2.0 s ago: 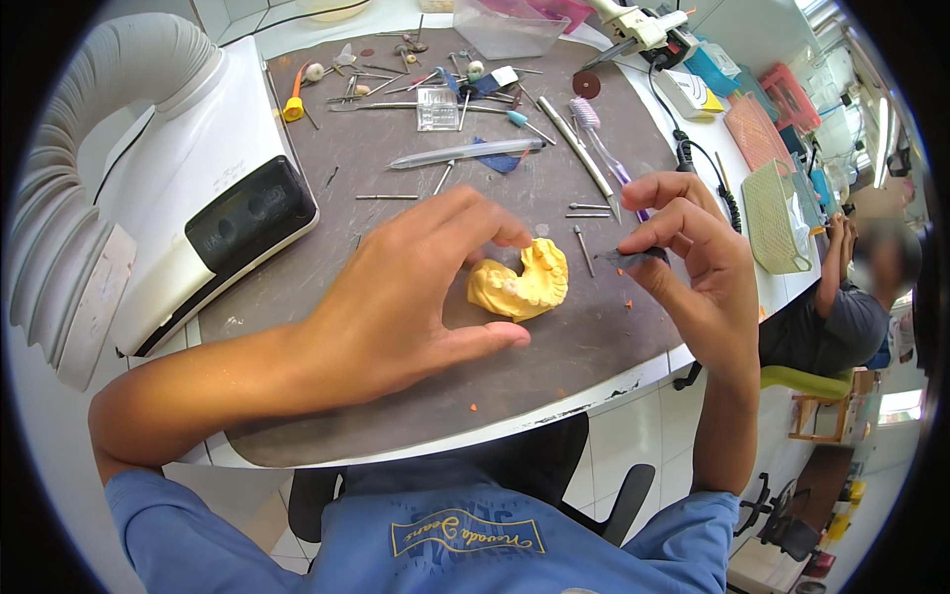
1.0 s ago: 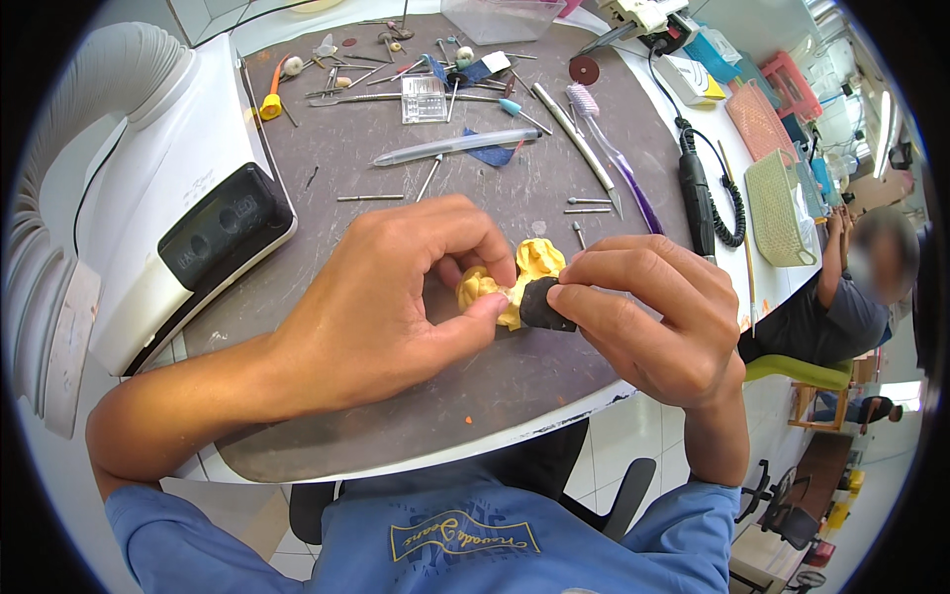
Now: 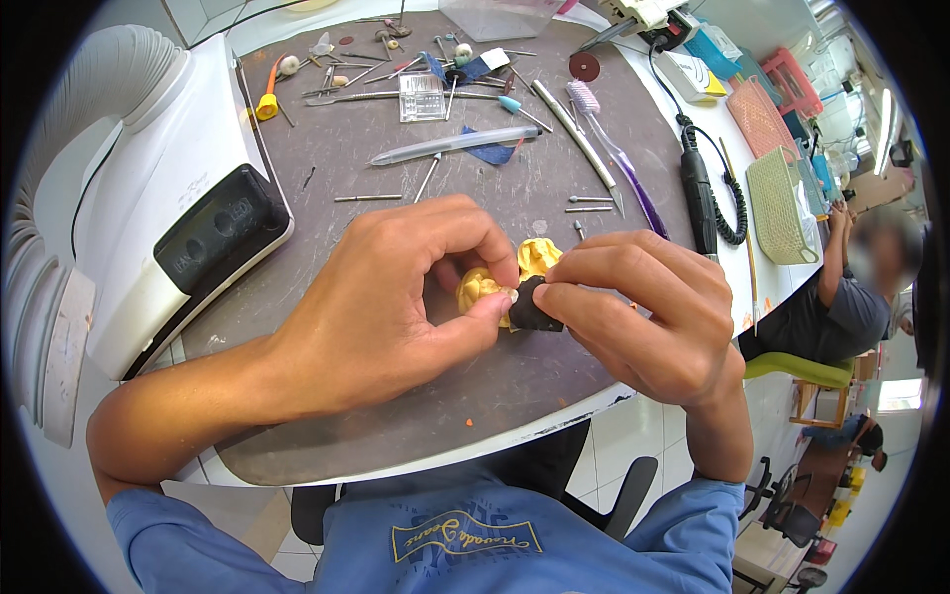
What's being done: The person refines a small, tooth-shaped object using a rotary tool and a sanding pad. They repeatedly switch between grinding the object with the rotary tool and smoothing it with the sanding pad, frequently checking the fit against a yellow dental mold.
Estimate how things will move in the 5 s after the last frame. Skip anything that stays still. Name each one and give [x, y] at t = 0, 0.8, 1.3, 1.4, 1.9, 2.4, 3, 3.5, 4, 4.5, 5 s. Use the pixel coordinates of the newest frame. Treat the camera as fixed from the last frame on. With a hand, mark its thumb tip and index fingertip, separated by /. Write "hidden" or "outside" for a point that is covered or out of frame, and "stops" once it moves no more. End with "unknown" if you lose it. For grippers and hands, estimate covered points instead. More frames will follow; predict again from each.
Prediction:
yellow dental mold: [510, 283] [509, 283] [502, 285] [501, 285] [499, 284] [500, 286] [499, 285] [500, 286] [502, 286] [513, 293] [498, 321]
small black sanding sheet: [531, 306] [533, 292] [524, 293] [523, 292] [522, 300] [528, 295] [526, 293] [527, 292] [530, 290] [585, 264] [608, 290]
right hand: [566, 316]/[563, 288] [565, 307]/[560, 249] [537, 323]/[529, 252] [538, 323]/[530, 252] [552, 298]/[526, 262] [546, 299]/[532, 272] [543, 287]/[542, 273] [547, 283]/[546, 272] [551, 282]/[548, 267] [599, 271]/[596, 252] [622, 289]/[615, 270]

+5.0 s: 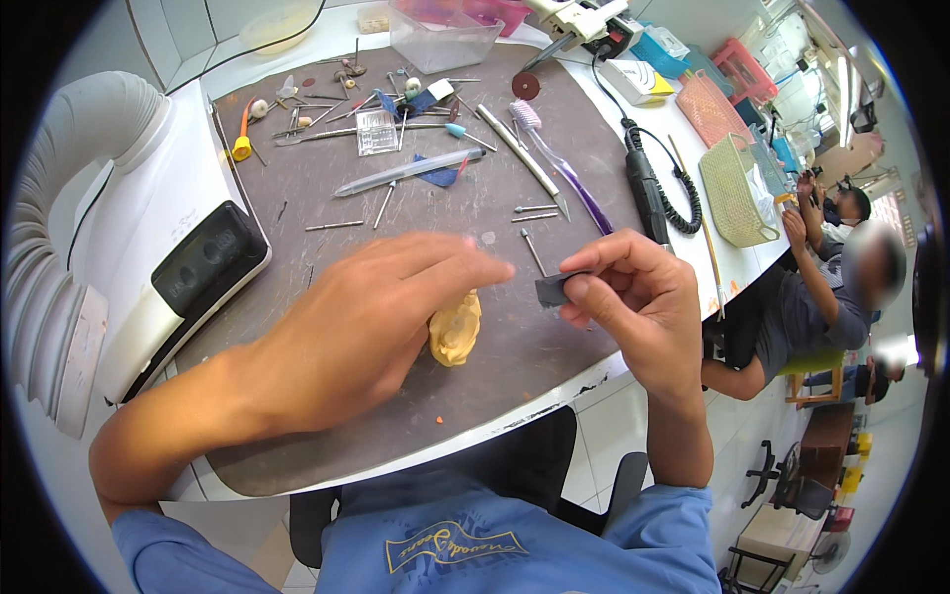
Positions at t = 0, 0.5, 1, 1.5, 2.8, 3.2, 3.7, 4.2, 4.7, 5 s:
small black sanding sheet: [557, 290] [560, 306] [556, 318] [546, 335] [499, 338] [496, 336] [498, 335] [504, 331] [511, 333] [512, 339]
small white tooth crown: [462, 319] [467, 328] [468, 330] [470, 330] [478, 331] [478, 330] [479, 331] [479, 331] [484, 334] [485, 340]
left hand: [418, 305]/[491, 279] [412, 337]/[437, 310] [429, 337]/[453, 309] [432, 337]/[449, 310] [448, 339]/[461, 317] [450, 339]/[461, 316] [448, 338]/[464, 312] [456, 344]/[465, 319] [460, 351]/[473, 316] [458, 355]/[479, 321]
right hand: [570, 287]/[562, 270] [580, 310]/[582, 304] [566, 326]/[566, 312] [560, 331]/[536, 311] [531, 348]/[512, 331] [528, 346]/[508, 327] [532, 317]/[499, 294] [527, 351]/[511, 288] [529, 349]/[503, 293] [523, 351]/[498, 288]

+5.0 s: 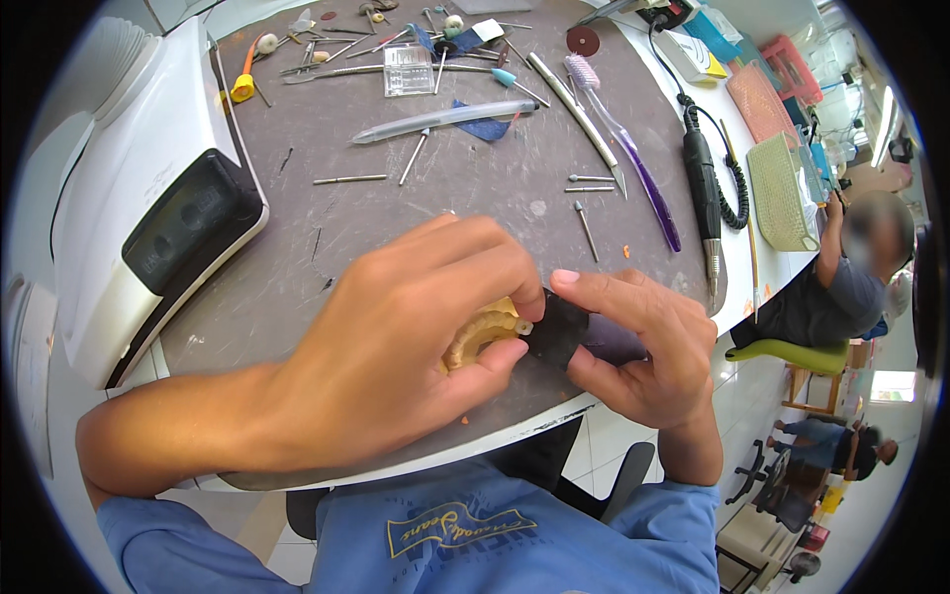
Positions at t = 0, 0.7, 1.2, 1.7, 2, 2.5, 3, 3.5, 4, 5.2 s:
right hand: [562, 339]/[552, 271] [560, 351]/[544, 316] [567, 357]/[555, 320] [565, 357]/[558, 316] [549, 343]/[558, 325] [563, 353]/[561, 319] [567, 350]/[559, 311] [569, 339]/[554, 301] [563, 343]/[546, 308] [563, 347]/[560, 307]

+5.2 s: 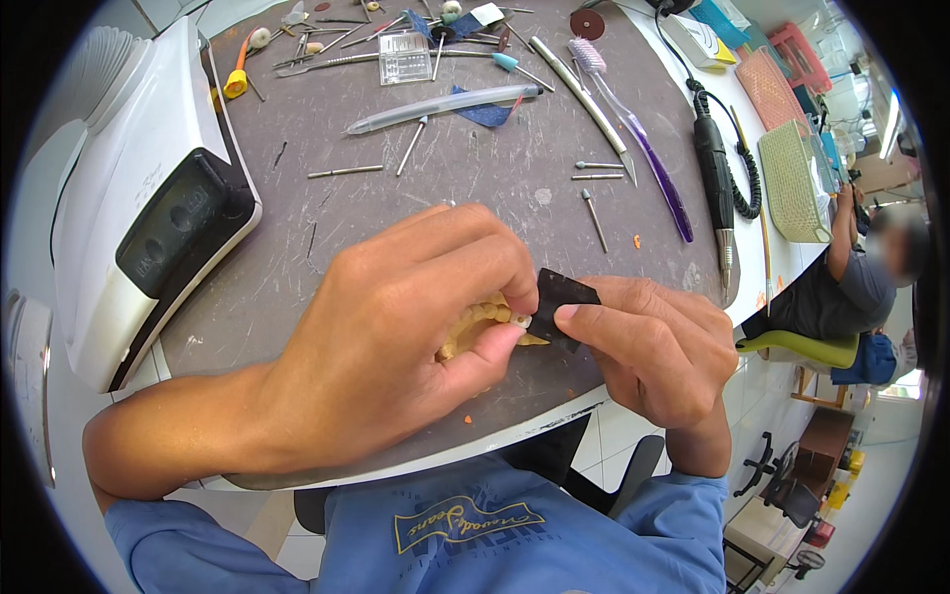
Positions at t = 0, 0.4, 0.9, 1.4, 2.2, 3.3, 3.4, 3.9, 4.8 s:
yellow dental mold: [475, 325] [477, 325] [465, 273] [429, 237] [468, 219] stops
small black sanding sheet: [560, 306] [563, 306] [576, 175] [561, 204] stops
small white tooth crown: [521, 319] [523, 319] [482, 265] [449, 223] [488, 261] [535, 368] stops
black rotary tool handpiece: [714, 169] [714, 169] [714, 169] [714, 169] [824, 285] [639, 469] stops
left hand: [482, 329]/[508, 302] [484, 328]/[510, 301] [447, 274]/[469, 249] [432, 234]/[439, 203] [477, 297]/[471, 237] [529, 393]/[513, 342] [529, 393]/[513, 342] [528, 398]/[514, 344] [526, 405]/[514, 347]
right hand: [572, 343]/[569, 302] [568, 333]/[573, 300] [603, 225]/[585, 198] [714, 171]/[741, 193] [800, 284]/[767, 268] [527, 438]/[614, 398] [527, 439]/[615, 399] [529, 446]/[615, 406] [529, 447]/[616, 407]

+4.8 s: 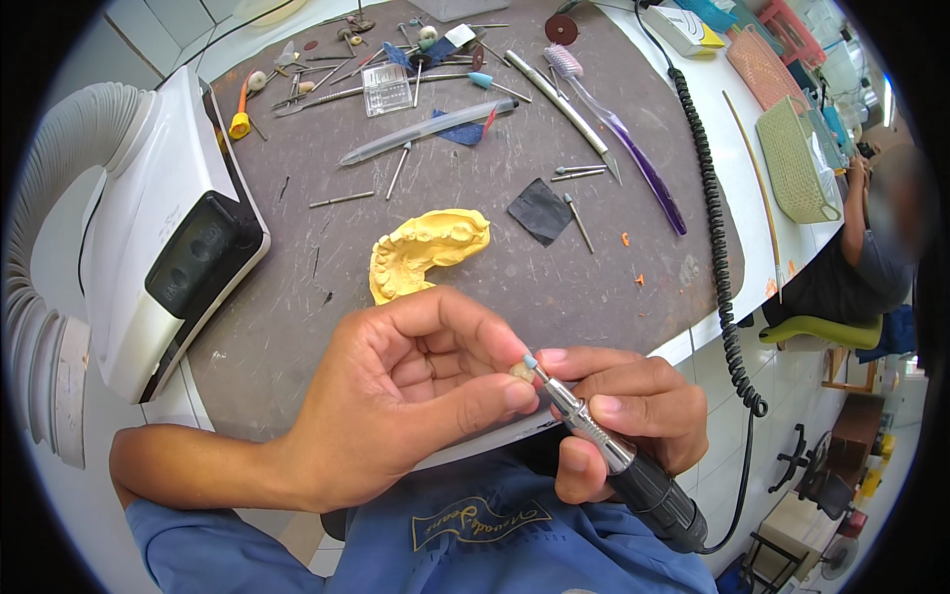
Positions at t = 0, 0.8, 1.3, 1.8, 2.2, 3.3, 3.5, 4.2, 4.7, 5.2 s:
small white tooth crown: [521, 373] [521, 375] [519, 373] [518, 369] [501, 341] [518, 363] [520, 365] [530, 374] [416, 205] [416, 205]
black rotary tool handpiece: [629, 468] [629, 470] [628, 472] [640, 465] [653, 460] [628, 469] [629, 469] [647, 464] [750, 149] [668, 137]
left hand: [514, 403]/[499, 349] [511, 403]/[499, 353] [513, 399]/[497, 349] [508, 390]/[503, 340] [492, 342]/[506, 313] [499, 361]/[512, 344] [499, 363]/[511, 347] [513, 377]/[513, 357] [396, 204]/[408, 189] [413, 224]/[420, 186]
right hand: [521, 445]/[599, 403] [522, 444]/[600, 403] [526, 445]/[599, 408] [551, 440]/[624, 391] [572, 436]/[638, 382] [528, 440]/[596, 398] [525, 441]/[596, 400] [563, 436]/[621, 389] [717, 169]/[722, 136] [665, 160]/[686, 116]

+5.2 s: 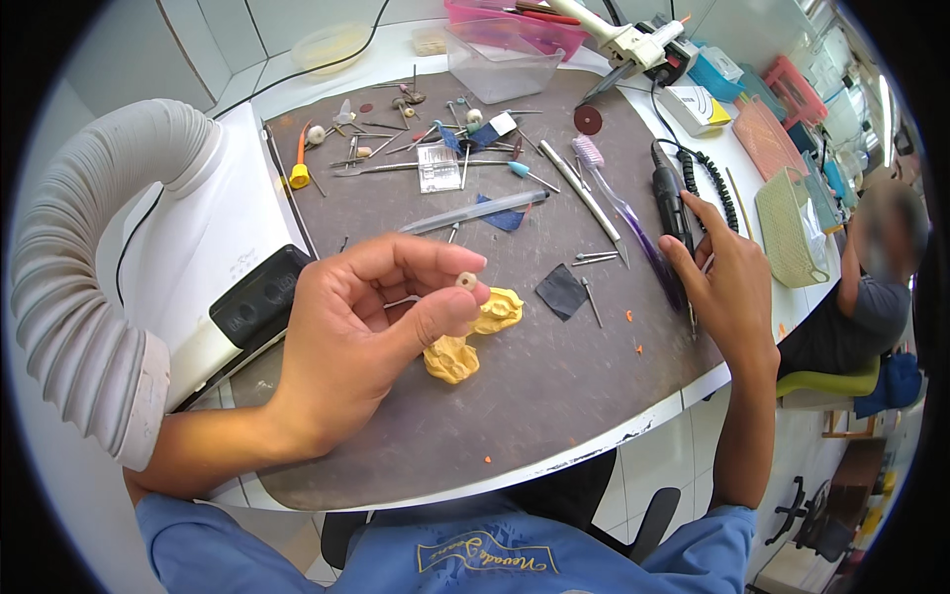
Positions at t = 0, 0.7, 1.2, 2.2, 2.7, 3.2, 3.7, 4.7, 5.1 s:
yellow dental mold: [471, 330] [465, 322] [468, 326] [463, 325] [464, 324] [456, 323] [459, 322] [478, 313] [477, 300]
small white tooth crown: [466, 281] [473, 305] [487, 312] [484, 320] [486, 318] [486, 316] [494, 309] [510, 295] [505, 294]
left hand: [465, 297]/[469, 264] [455, 325]/[454, 284] [467, 325]/[473, 300] [484, 346]/[474, 316] [486, 343]/[476, 314] [481, 341]/[476, 305] [469, 379]/[481, 255] [492, 382]/[483, 261] [495, 361]/[471, 254]
right hand: [668, 241]/[689, 199] [509, 339]/[508, 281] [513, 350]/[511, 298] [510, 344]/[509, 304] [512, 345]/[511, 305] [511, 334]/[503, 303] [519, 316]/[518, 301] [522, 299]/[524, 288] [547, 284]/[524, 281]

